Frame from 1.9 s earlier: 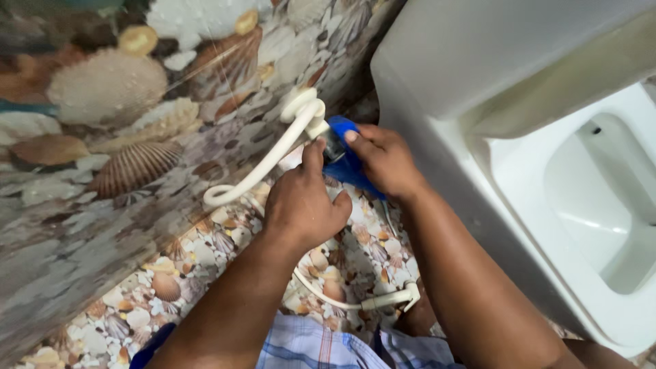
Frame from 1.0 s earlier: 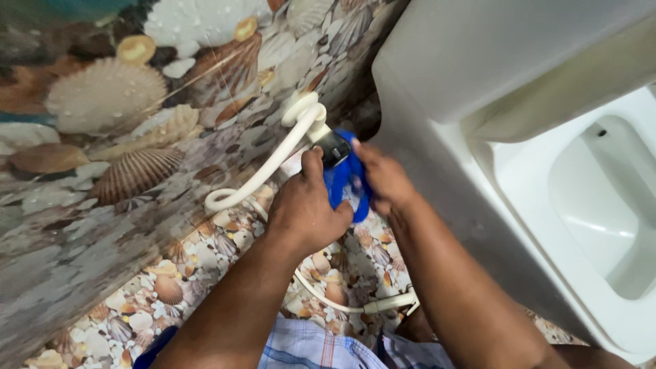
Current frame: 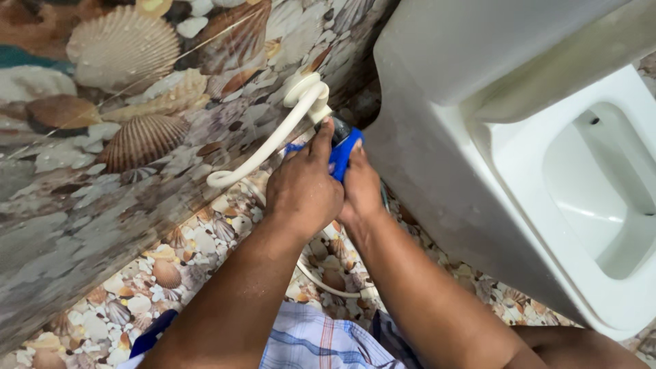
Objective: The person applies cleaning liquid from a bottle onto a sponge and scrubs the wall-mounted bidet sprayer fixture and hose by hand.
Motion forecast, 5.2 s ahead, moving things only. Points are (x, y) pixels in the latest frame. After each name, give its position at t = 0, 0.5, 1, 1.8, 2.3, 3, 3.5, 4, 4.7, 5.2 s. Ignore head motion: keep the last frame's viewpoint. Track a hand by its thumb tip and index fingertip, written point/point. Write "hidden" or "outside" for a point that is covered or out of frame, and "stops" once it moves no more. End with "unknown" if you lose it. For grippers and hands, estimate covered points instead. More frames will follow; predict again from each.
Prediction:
blue scrubber with handle: (341, 154) (340, 153) (340, 143) (337, 111) (348, 130) (353, 131) (338, 157) (347, 109) (390, 178) (482, 206)
left hand: (326, 179)/(322, 117) (327, 179)/(324, 119) (327, 171)/(329, 117) (330, 176)/(309, 119) (334, 178)/(311, 119) (334, 183)/(312, 121) (331, 184)/(318, 122) (324, 174)/(314, 130) (360, 215)/(364, 172) (129, 310)/(129, 294)
right hand: (355, 138)/(336, 133) (357, 130)/(332, 133) (357, 128)/(340, 132) (335, 115)/(343, 105) (329, 87)/(326, 100) (334, 92)/(334, 105) (340, 130)/(333, 135) (344, 120)/(353, 107) (384, 193)/(388, 175) (488, 201)/(498, 189)

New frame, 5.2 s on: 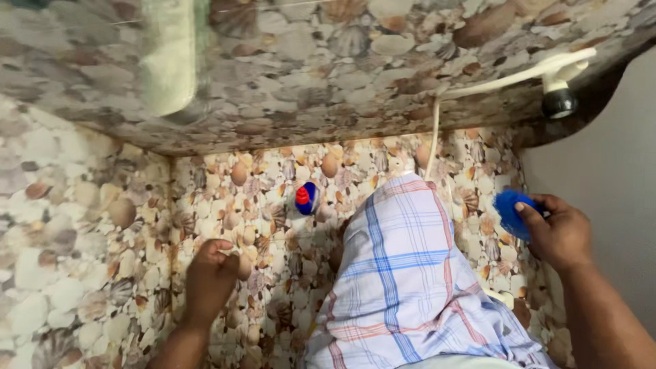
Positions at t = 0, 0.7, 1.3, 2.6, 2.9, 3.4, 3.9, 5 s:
blue scrubber with handle: (515, 213) (421, 232) (399, 242) stops
blue cleaner bottle: (306, 199) (231, 261) (428, 215) (413, 243) (413, 241) (415, 249) (413, 241) (419, 223)
red bottle cap: (302, 195) (209, 256) (376, 193) (402, 203) (396, 212) (408, 212) (394, 200) (357, 170)
left hand: (239, 257)/(239, 248) (231, 257)/(211, 253) (409, 196)/(378, 206) (409, 217)/(393, 196) (389, 197)/(371, 216) (407, 199)/(397, 197) (403, 207)/(391, 197) (373, 172)/(354, 165)
right hand: (519, 207)/(528, 199) (422, 252)/(422, 223) (402, 269)/(446, 206) (405, 254)/(394, 226) (404, 255)/(398, 225) (405, 258)/(397, 234) (403, 252)/(395, 229) (415, 224)/(414, 203)

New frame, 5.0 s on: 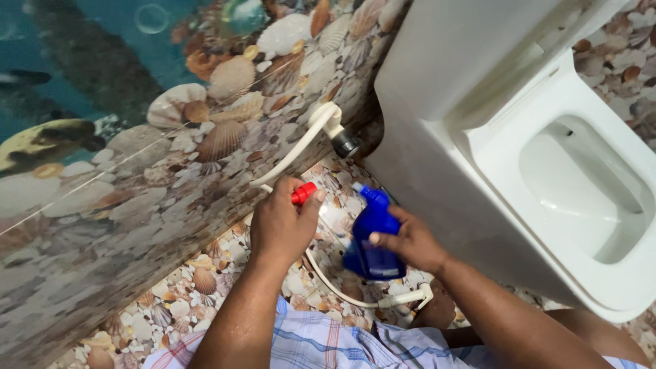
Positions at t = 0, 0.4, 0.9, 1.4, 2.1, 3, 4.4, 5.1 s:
blue cleaner bottle: (377, 236) (395, 183) (390, 181) (388, 177) (389, 175) (413, 164) (419, 154) (417, 151)
red bottle cap: (303, 193) (315, 195) stops
right hand: (373, 237)/(371, 214) (383, 182)/(404, 153) (373, 178)/(392, 152) (373, 173)/(391, 147) (374, 172)/(388, 150) (391, 164)/(401, 142) (396, 157)/(405, 131) (396, 155)/(403, 127)

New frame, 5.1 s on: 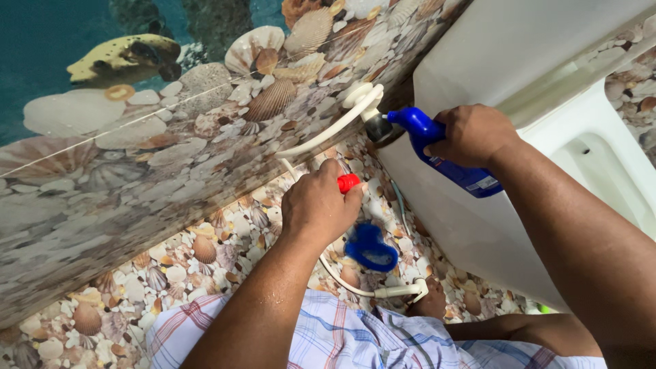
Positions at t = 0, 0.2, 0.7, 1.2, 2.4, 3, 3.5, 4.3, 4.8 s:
blue cleaner bottle: (449, 154) (449, 153) (459, 149) (463, 137) (462, 130) (463, 130) (460, 131) (471, 144) (447, 169)
right hand: (428, 154)/(437, 128) (428, 154)/(438, 127) (438, 152)/(441, 126) (445, 140)/(443, 113) (445, 134)/(444, 108) (445, 134)/(444, 109) (443, 135)/(442, 110) (443, 146)/(441, 118) (428, 152)/(421, 144)

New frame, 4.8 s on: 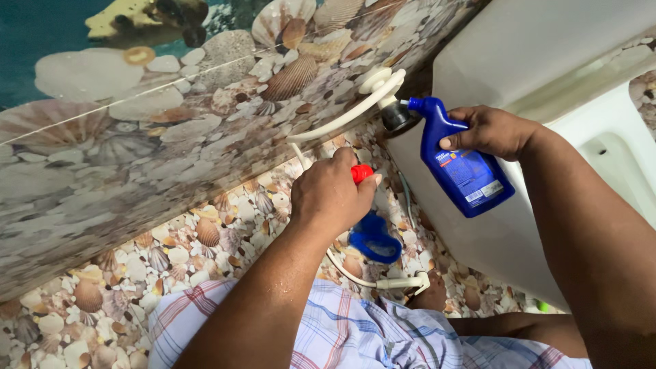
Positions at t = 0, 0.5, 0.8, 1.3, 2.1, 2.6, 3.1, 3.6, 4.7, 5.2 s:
blue cleaner bottle: (461, 164) (453, 163) (438, 165) (408, 197) (457, 167) (467, 151) (465, 151) (464, 151) (424, 167) (394, 179)
right hand: (443, 146)/(436, 138) (431, 149)/(426, 136) (423, 156)/(421, 137) (397, 190)/(401, 164) (435, 154)/(449, 123) (438, 141)/(449, 108) (437, 142)/(448, 109) (436, 142)/(443, 110) (421, 156)/(441, 132) (396, 165)/(401, 150)

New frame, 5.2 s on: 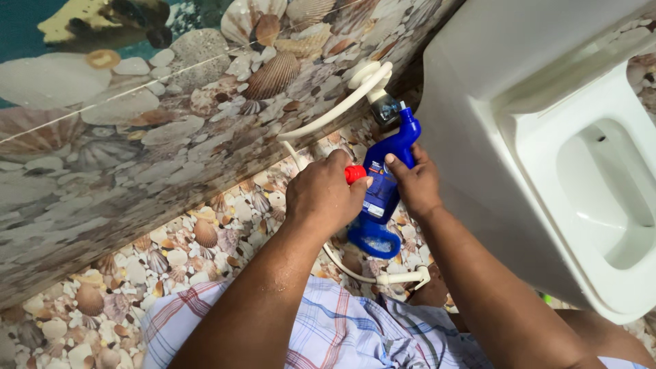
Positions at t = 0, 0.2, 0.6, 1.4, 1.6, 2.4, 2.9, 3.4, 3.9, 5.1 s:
blue cleaner bottle: (387, 172) (387, 169) (378, 159) (384, 223) (388, 221) (399, 203) (395, 212) (387, 231) (378, 231) (126, 285)
red bottle cap: (355, 174) (354, 173) (353, 174) (365, 181) (372, 191) (378, 185) (377, 198) (373, 201) (368, 201) (96, 289)
left hand: (365, 182)/(345, 165) (365, 181)/(345, 161) (364, 183)/(342, 169) (368, 195)/(365, 171) (378, 203)/(377, 180) (382, 199)/(368, 188) (391, 213)/(395, 163) (378, 214)/(373, 195) (375, 208)/(364, 196) (112, 288)/(86, 293)
right hand: (389, 158)/(394, 143) (392, 156)/(397, 143) (378, 156)/(380, 142) (387, 228)/(384, 207) (388, 230)/(388, 210) (396, 223)/(405, 193) (388, 230)/(396, 205) (383, 240)/(381, 210) (375, 238)/(372, 210) (394, 230)/(396, 223)

